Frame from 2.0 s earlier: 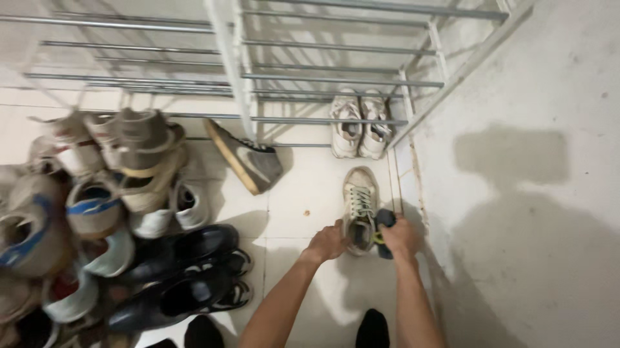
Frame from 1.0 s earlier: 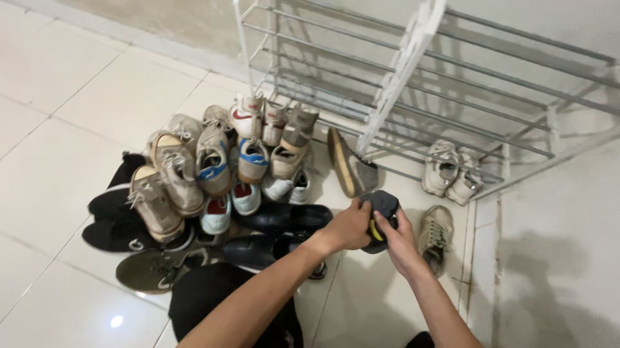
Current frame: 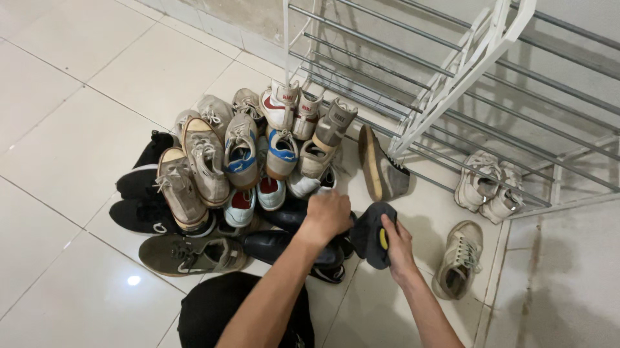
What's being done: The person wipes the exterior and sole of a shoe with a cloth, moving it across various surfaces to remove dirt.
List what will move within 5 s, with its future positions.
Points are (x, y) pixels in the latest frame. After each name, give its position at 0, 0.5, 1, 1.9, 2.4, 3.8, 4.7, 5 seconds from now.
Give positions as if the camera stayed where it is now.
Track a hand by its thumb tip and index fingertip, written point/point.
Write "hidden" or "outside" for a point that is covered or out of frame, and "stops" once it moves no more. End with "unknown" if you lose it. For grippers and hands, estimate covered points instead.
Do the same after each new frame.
dark grey and yellow cloth: (374, 234) (350, 218) (342, 225) (366, 217) (429, 230) (566, 225) (582, 207) (612, 222)
beige sneaker with green laces: (315, 159) (315, 159) (307, 160) (346, 173) (398, 185) (574, 233) (563, 285) (601, 282)
left hand: (350, 218)/(342, 208) (319, 205)/(313, 198) (301, 183)/(298, 158) (352, 213)/(355, 196) (371, 183)/(348, 167) (518, 175)/(534, 184) (559, 239)/(536, 211) (587, 241)/(565, 205)
right hand: (387, 217)/(378, 216) (354, 202)/(348, 203) (343, 205)/(339, 207) (361, 194)/(355, 201) (422, 217)/(422, 201) (577, 214)/(562, 201) (583, 230)/(585, 213) outside/(599, 203)

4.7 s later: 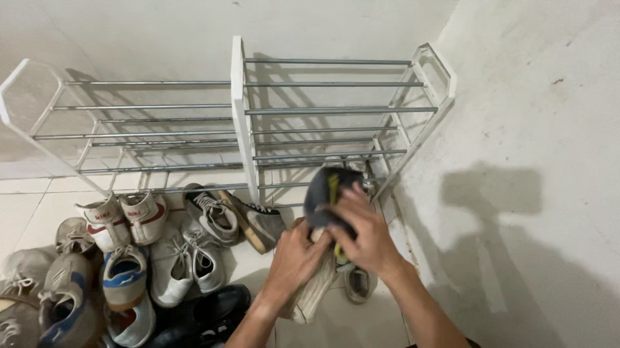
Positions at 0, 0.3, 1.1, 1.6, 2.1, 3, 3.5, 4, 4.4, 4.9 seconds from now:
dark grey and yellow cloth: (331, 198) (373, 193) (368, 201) (339, 226) (340, 198) (338, 229) (360, 216) (366, 205) (358, 203) (351, 196)
beige sneaker with green laces: (312, 276) (330, 258) (330, 243) (299, 228) (319, 271) (292, 219) (322, 235) (326, 252) (320, 268) (320, 270)
left hand: (333, 228)/(322, 211) (343, 222)/(335, 197) (317, 204)/(321, 199) (263, 186)/(274, 189) (318, 210)/(311, 203) (246, 190)/(269, 179) (290, 192)/(304, 191) (317, 207)/(318, 211) (331, 219)/(322, 217) (334, 220)/(322, 215)
right hand: (337, 215)/(338, 200) (370, 185)/(362, 182) (368, 191)/(361, 191) (336, 220)/(332, 224) (337, 223)/(325, 196) (336, 221)/(329, 225) (359, 203)/(350, 203) (365, 198)/(364, 184) (359, 200)/(354, 189) (352, 201)/(349, 184)

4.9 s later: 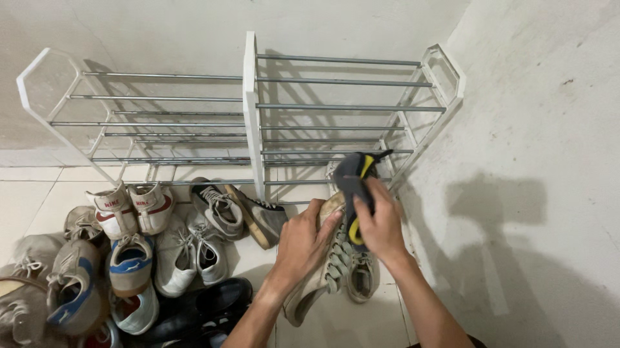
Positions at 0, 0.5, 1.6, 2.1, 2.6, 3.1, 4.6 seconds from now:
dark grey and yellow cloth: (356, 190) (351, 185) (352, 210) (344, 219) (346, 227) (363, 200) (349, 238)
beige sneaker with green laces: (323, 261) (321, 264) (317, 230) (301, 215) (295, 213) (332, 242) (285, 205)
left hand: (338, 212)/(326, 208) (328, 208)/(321, 203) (280, 183)/(296, 184) (256, 185)/(282, 181) (246, 187)/(267, 179) (304, 193)/(318, 201) (229, 185)/(253, 169)
right hand: (356, 195)/(354, 178) (346, 205)/(341, 180) (349, 210)/(342, 209) (348, 222)/(342, 217) (343, 223)/(332, 213) (360, 195)/(358, 183) (343, 224)/(338, 232)

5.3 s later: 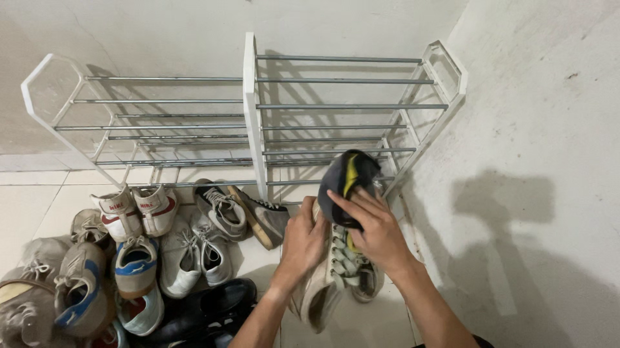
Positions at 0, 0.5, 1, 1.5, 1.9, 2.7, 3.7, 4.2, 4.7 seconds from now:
dark grey and yellow cloth: (349, 189) (350, 187) (345, 189) (348, 189) (357, 198) (359, 219) (332, 197) (366, 189) (371, 197)
beige sneaker with green laces: (325, 266) (327, 266) (321, 269) (324, 266) (324, 230) (315, 194) (310, 220) (322, 212) (323, 212)
left hand: (326, 200)/(321, 202) (327, 204)/(319, 202) (335, 213)/(317, 200) (343, 221)/(325, 208) (297, 188)/(304, 187) (308, 195)/(279, 177) (292, 193)/(308, 199) (288, 200)/(305, 207) (292, 201)/(307, 212)
right hand: (349, 216)/(339, 183) (351, 216)/(336, 184) (347, 215)/(332, 192) (340, 216)/(336, 193) (356, 202)/(349, 203) (356, 205)/(349, 203) (332, 218)/(324, 195) (366, 200)/(374, 181) (368, 195)/(375, 181)

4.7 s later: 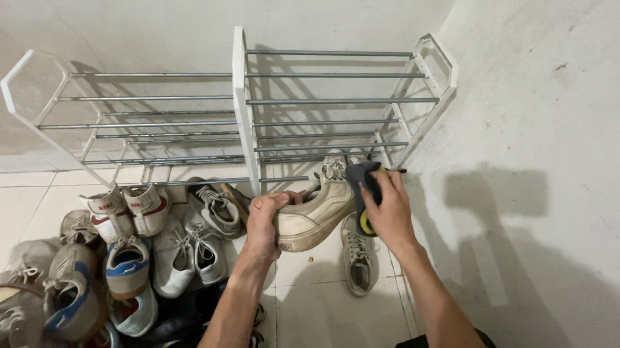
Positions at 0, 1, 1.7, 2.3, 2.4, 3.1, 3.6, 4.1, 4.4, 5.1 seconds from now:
dark grey and yellow cloth: (364, 191) (370, 186) (360, 190) (356, 192) (364, 189) (346, 196) (313, 214) (322, 210) (341, 215) (353, 203)
beige sneaker with green laces: (317, 208) (315, 203) (311, 200) (313, 204) (317, 204) (313, 215) (299, 191) (307, 201) (319, 218) (319, 213)
left hand: (285, 197)/(300, 208) (275, 192)/(295, 193) (269, 189)/(287, 191) (276, 192)/(296, 193) (280, 194)/(300, 195) (294, 198)/(309, 205) (287, 191)/(291, 208) (300, 190)/(318, 203) (307, 192)/(316, 209) (318, 198)/(322, 199)
right hand: (361, 190)/(368, 176) (369, 182)/(377, 170) (359, 189)/(368, 178) (356, 187)/(361, 176) (363, 181)/(372, 169) (345, 197)/(349, 181) (311, 239)/(309, 218) (319, 232)/(319, 207) (335, 198)/(337, 190) (349, 189)/(352, 182)

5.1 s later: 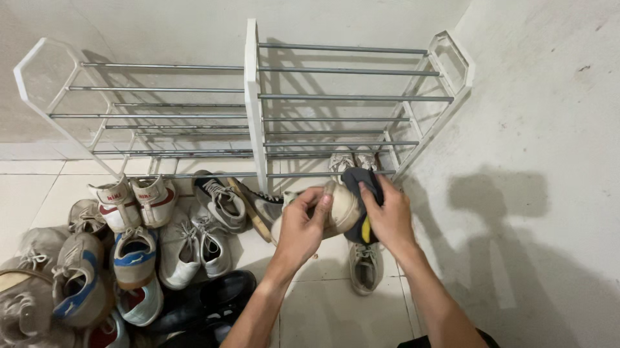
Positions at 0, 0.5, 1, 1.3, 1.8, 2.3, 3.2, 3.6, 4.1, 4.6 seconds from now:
dark grey and yellow cloth: (363, 201) (354, 207) (342, 195) (356, 205) (324, 217) (353, 211) (341, 205) (352, 203) (343, 206) (363, 209)
beige sneaker with green laces: (329, 211) (324, 219) (323, 237) (328, 223) (308, 188) (325, 219) (314, 221) (327, 205) (317, 200) (330, 197)
left hand: (329, 196)/(332, 196) (332, 203)/(335, 202) (321, 193)/(328, 189) (332, 200)/(333, 198) (291, 181)/(298, 182) (329, 197)/(332, 201) (320, 196)/(331, 195) (328, 199)/(334, 184) (302, 186)/(308, 168) (322, 202)/(318, 178)
right hand: (360, 187)/(363, 181) (351, 199)/(356, 183) (339, 219)/(339, 194) (355, 190)/(365, 177) (318, 240)/(317, 213) (355, 190)/(358, 182) (336, 215)/(341, 194) (356, 189)/(361, 178) (312, 224)/(320, 199) (347, 192)/(355, 175)

